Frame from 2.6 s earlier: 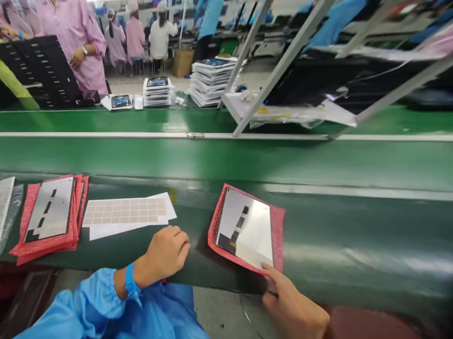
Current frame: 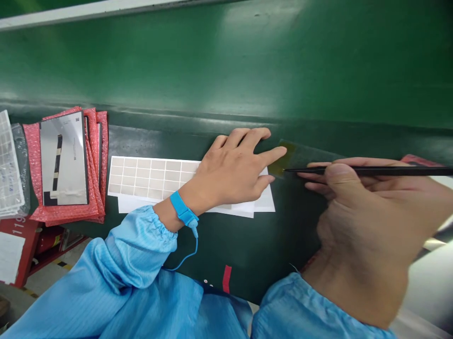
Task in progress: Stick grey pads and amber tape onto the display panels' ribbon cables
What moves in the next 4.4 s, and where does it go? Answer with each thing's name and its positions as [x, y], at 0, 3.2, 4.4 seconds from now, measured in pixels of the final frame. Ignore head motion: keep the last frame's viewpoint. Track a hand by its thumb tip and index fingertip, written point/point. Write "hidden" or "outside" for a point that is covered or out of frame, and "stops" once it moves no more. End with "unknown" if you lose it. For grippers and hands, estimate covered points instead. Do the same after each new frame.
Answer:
black tweezers: [372, 170] hidden [349, 222]
amber tape piece: [279, 169] [418, 289] hidden
left hand: [264, 174]/[280, 153] [353, 285]/[375, 277] [182, 199]/[176, 192]

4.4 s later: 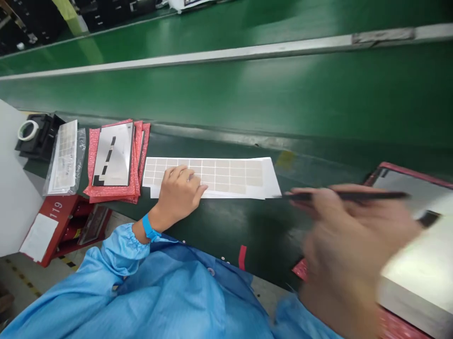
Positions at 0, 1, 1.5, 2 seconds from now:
black tweezers: [343, 196] [300, 182] [299, 182] [296, 181]
left hand: [207, 185]/[202, 182] [245, 197]/[249, 186] stops
right hand: [317, 195]/[334, 195] [279, 182]/[290, 181] [279, 184]/[288, 182] [277, 183]/[285, 182]

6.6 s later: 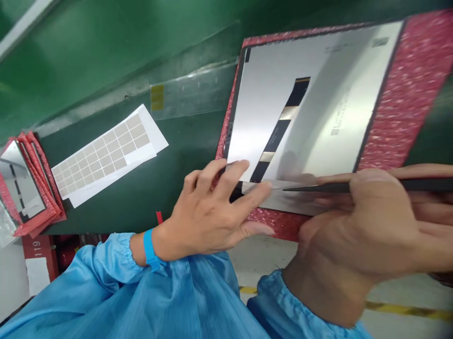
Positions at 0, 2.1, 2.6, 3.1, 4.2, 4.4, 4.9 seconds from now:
display panel on red bubble wrap: [311, 113] [28, 196] [55, 191] [41, 196] stops
black tweezers: [375, 186] hidden hidden hidden [182, 85] stops
grey adhesive pad: [279, 189] [25, 228] [51, 221] [40, 222] stops
left hand: [280, 230]/[266, 184] [2, 214]/[6, 203] [37, 208]/[39, 211] [83, 167]/[91, 164] [167, 128]/[168, 111] stops

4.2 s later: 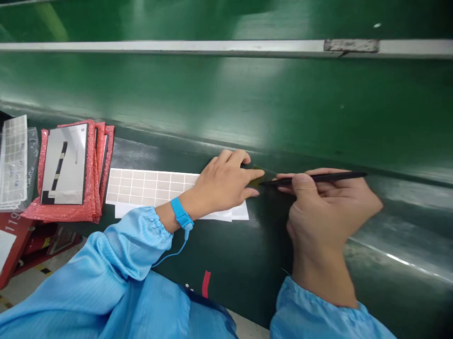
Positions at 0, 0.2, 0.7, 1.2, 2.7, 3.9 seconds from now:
black tweezers: [315, 178] [316, 178] [313, 177] hidden [360, 179] [352, 180]
left hand: [254, 190]/[261, 176] [254, 190]/[261, 176] [255, 191]/[261, 177] [251, 188]/[258, 171] [256, 230]/[246, 223] [261, 220]/[246, 222]

